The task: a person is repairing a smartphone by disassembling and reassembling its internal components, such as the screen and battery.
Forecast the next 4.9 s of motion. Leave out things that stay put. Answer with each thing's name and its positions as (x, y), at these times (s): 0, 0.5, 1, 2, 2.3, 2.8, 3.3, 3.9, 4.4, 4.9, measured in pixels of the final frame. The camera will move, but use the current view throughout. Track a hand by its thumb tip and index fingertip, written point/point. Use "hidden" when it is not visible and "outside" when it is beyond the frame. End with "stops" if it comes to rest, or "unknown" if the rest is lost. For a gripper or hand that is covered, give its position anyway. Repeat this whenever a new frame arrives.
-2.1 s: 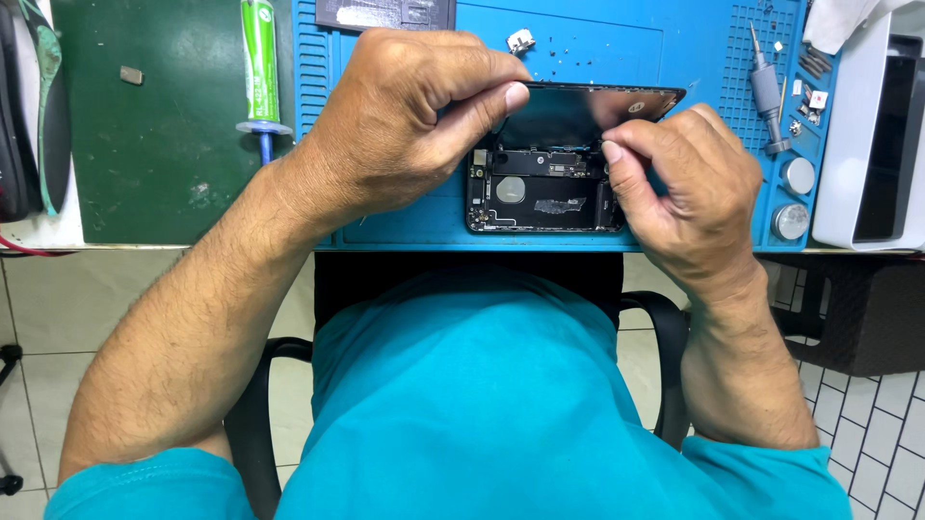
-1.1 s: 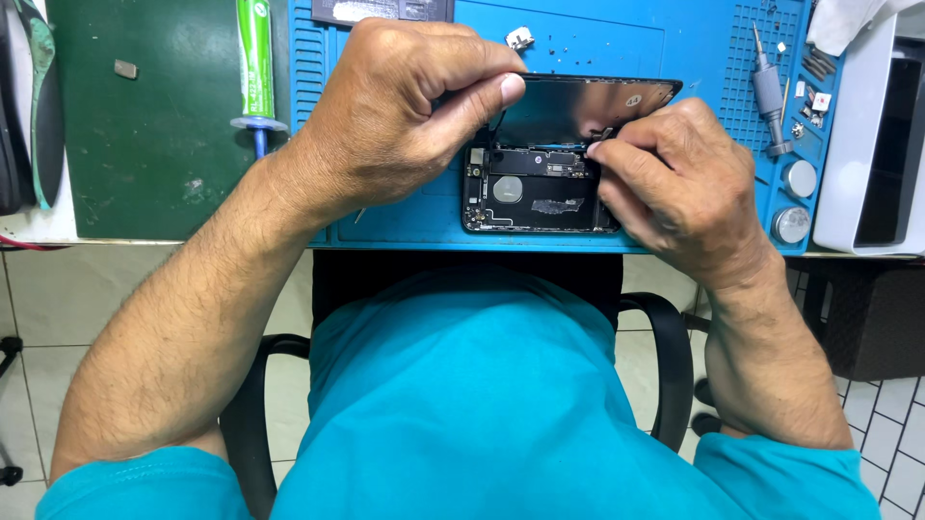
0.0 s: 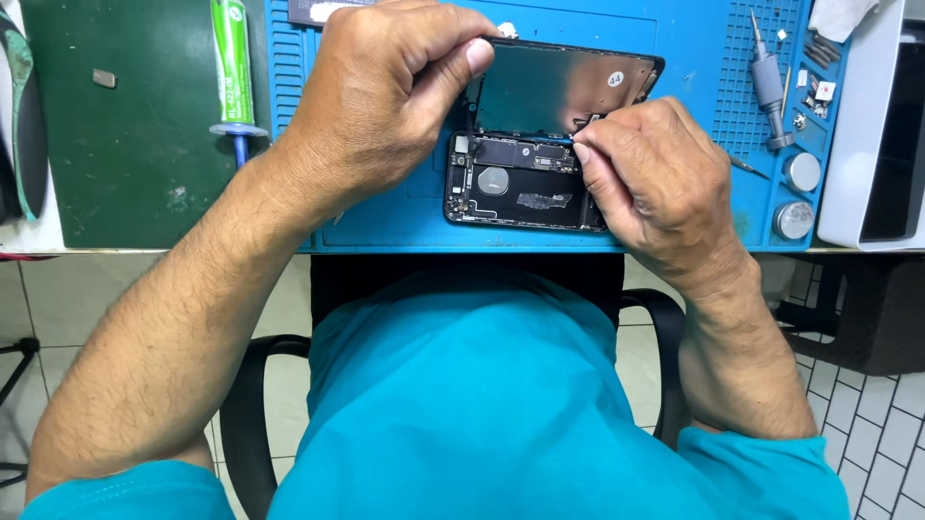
phone display panel: (561, 91) (555, 86) (558, 85) (558, 85) (558, 85) (558, 85) (570, 91) (569, 111) stops
left hand: (487, 46)/(497, 41) (483, 53)/(481, 27) (498, 57)/(483, 61) (598, 135)/(569, 173) (481, 100)/(478, 142) (508, 55)/(511, 9) (540, 75)/(529, 67) (551, 99)/(545, 90) (556, 95)/(546, 91) (555, 99)/(552, 95)
right hand: (582, 141)/(586, 138) (586, 135)/(586, 142) (585, 138)/(590, 141) (607, 138)/(601, 131) (594, 137)/(598, 137) (592, 138)/(595, 138) (585, 141)/(591, 141) (584, 156)/(586, 150) (584, 163)/(579, 147) (582, 179)/(575, 155)

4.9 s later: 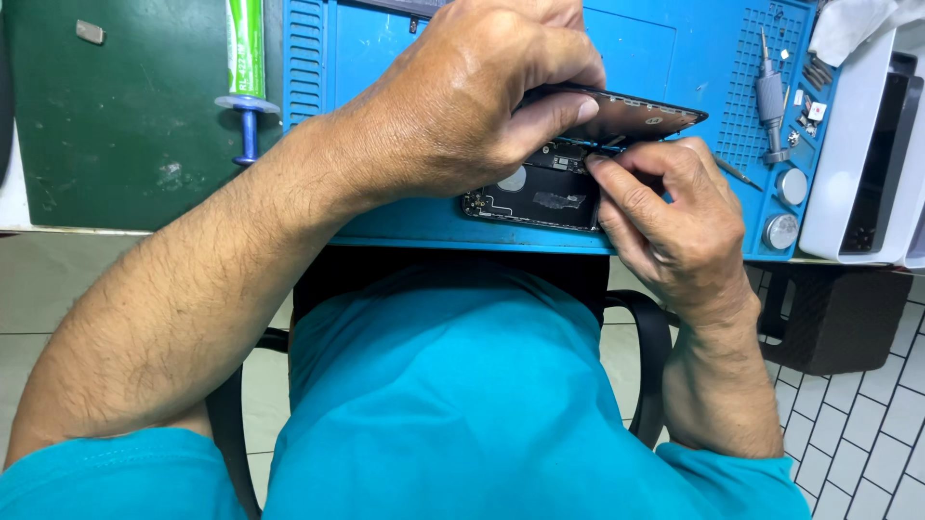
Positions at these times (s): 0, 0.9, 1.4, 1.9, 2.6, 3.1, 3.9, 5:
right hand: (602, 185)/(596, 161) (612, 182)/(606, 161) (615, 180)/(603, 159) (626, 195)/(615, 170) (614, 171)/(613, 156) (611, 167)/(608, 167) (608, 188)/(602, 166) (610, 191)/(606, 169)

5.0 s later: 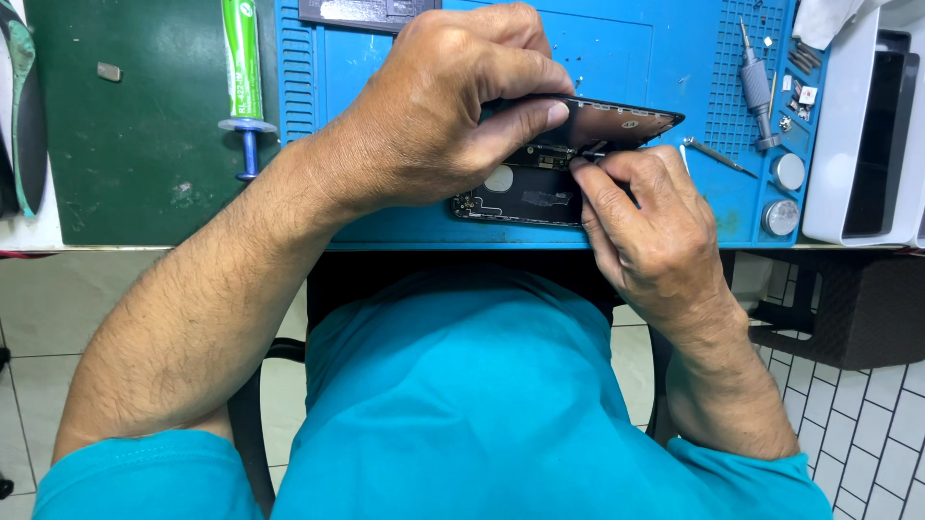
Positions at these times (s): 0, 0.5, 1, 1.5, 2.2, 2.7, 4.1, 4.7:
phone display panel: (578, 124) (577, 124) (576, 125) (575, 125) (573, 124) (573, 126) (589, 133) (558, 144)
left hand: (567, 108)/(566, 97) (566, 107)/(565, 100) (567, 110)/(569, 107) (566, 109)/(567, 102) (562, 111)/(564, 101) (565, 112)/(563, 105) (567, 117)/(581, 101) (340, 12)/outside
right hand: (590, 185)/(585, 165) (585, 187)/(579, 164) (574, 187)/(574, 164) (574, 185)/(574, 164) (573, 185)/(572, 161) (569, 182)/(568, 164) (777, 169)/(758, 150) (663, 139)/(637, 119)

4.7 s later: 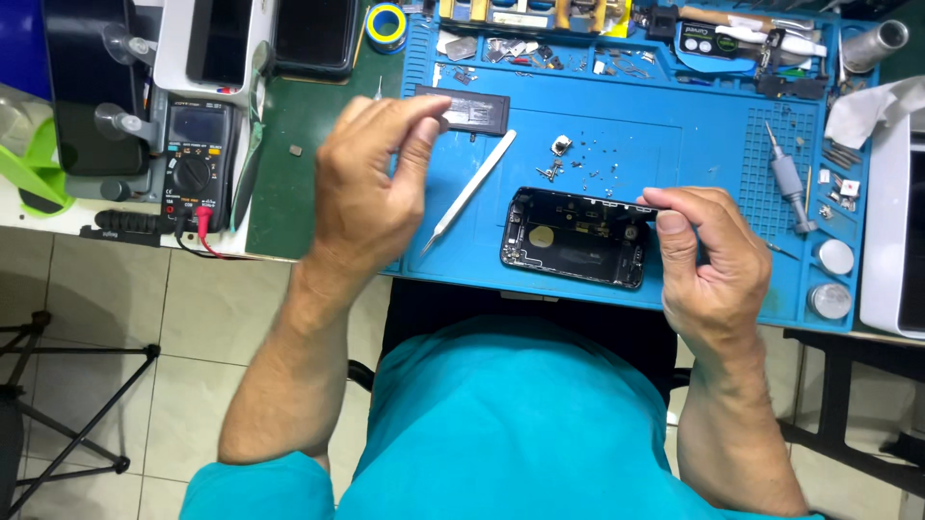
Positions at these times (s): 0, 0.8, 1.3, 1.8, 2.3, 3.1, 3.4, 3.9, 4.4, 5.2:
phone display panel: (584, 211) (587, 207) (588, 208) (591, 210) (587, 208) (590, 198) stops
black phone battery: (462, 110) (462, 110) (462, 110) (465, 109) (466, 109) (520, 223) (541, 255) (581, 266) (573, 257) (580, 255)
small black SIM tray: (481, 111) (481, 111) (483, 110) (576, 107) stops
left hand: (433, 123)/(447, 100) (481, 128)/(468, 109) (474, 131)/(467, 124) (571, 92)/(578, 90) (450, 128)/(458, 80) (494, 254)/(521, 212) (524, 276)/(534, 228) (558, 273)/(583, 230) (554, 269)/(569, 224) (565, 258)/(580, 219)
right hand: (666, 211)/(650, 196) (666, 210)/(656, 185) (666, 212)/(655, 187) (665, 215)/(657, 190) (663, 214)/(654, 189) (667, 200)/(655, 175) (666, 199)/(658, 171) stops

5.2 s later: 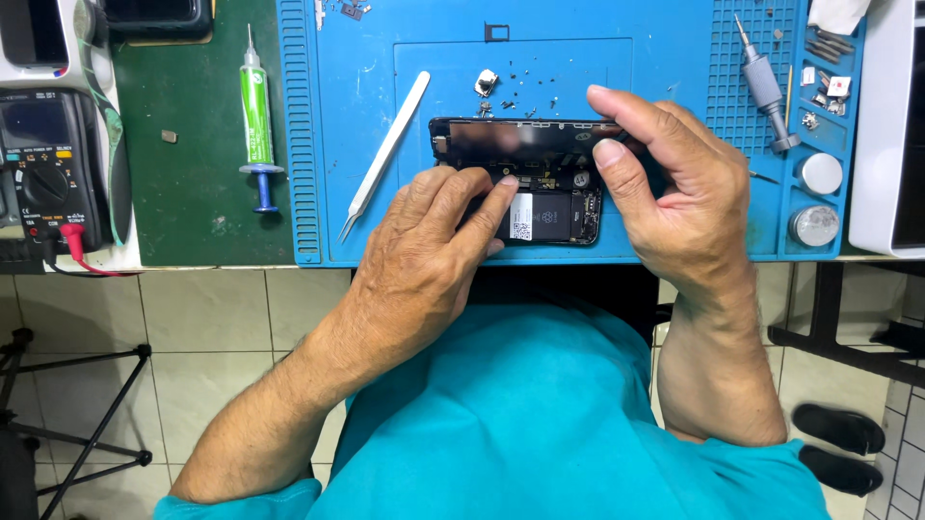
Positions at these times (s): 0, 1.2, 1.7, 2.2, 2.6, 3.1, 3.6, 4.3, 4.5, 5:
black phone battery: (520, 217) (537, 216) (541, 217) (532, 216) (528, 217) (528, 218) (539, 218) (516, 213) stops
left hand: (499, 225)/(506, 178) (480, 221)/(536, 180) (500, 223)/(536, 179) (494, 220)/(535, 174) (511, 235)/(534, 179) (515, 232)/(536, 179) (535, 236)/(529, 183) (556, 287)/(552, 222) (564, 278)/(553, 215) (562, 275)/(553, 212)

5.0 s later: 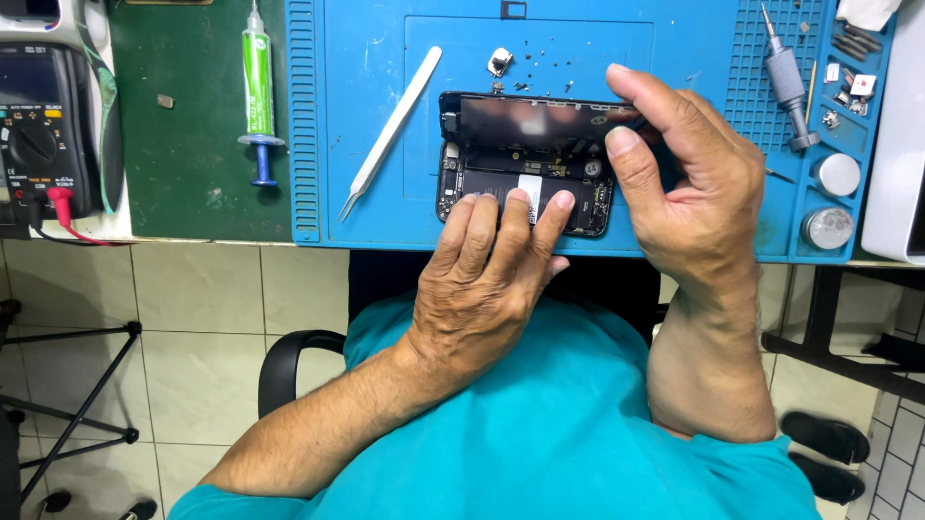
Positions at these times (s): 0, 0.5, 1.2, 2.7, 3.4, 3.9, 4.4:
phone display panel: (532, 121) (532, 122) (531, 125) (525, 162) (521, 192) stops
black phone battery: (525, 199) (531, 198) (554, 204) (514, 217) hidden hidden hidden
left hand: (569, 266)/(563, 200) (573, 266)/(533, 182) (590, 274)/(534, 166) (447, 194)/(452, 112) (468, 232)/(471, 137) (466, 233)/(467, 132) (465, 234)/(468, 114)
right hand: (617, 129)/(615, 76) (618, 129)/(616, 76) (617, 130)/(614, 78) (606, 190)/(596, 166) (583, 242)/(583, 193) (559, 241)/(554, 158) (564, 239)/(553, 169)

